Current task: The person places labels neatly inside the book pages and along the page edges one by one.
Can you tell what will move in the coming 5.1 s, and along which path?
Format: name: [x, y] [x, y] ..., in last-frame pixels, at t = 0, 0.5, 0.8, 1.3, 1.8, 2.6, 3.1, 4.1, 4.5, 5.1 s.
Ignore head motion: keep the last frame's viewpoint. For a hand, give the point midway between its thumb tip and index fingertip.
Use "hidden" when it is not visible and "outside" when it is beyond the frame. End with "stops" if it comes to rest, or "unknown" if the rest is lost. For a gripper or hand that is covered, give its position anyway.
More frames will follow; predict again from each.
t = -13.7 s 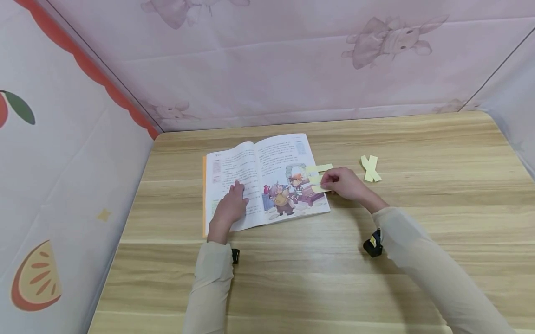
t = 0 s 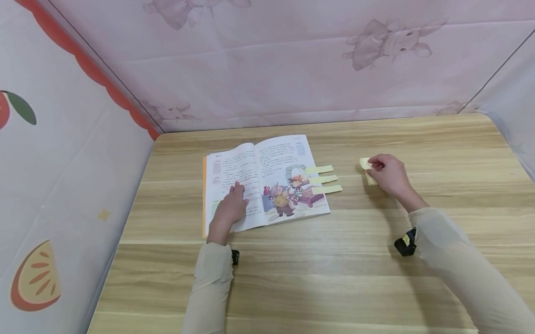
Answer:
yellow sticky label strip: [367, 164] [361, 167] [356, 172] [345, 178] [334, 187] [327, 197] stops
right hand: [364, 167] [359, 169] [353, 171] [342, 178] [333, 187] [325, 196] [323, 197] [322, 197] [321, 194] [317, 199]

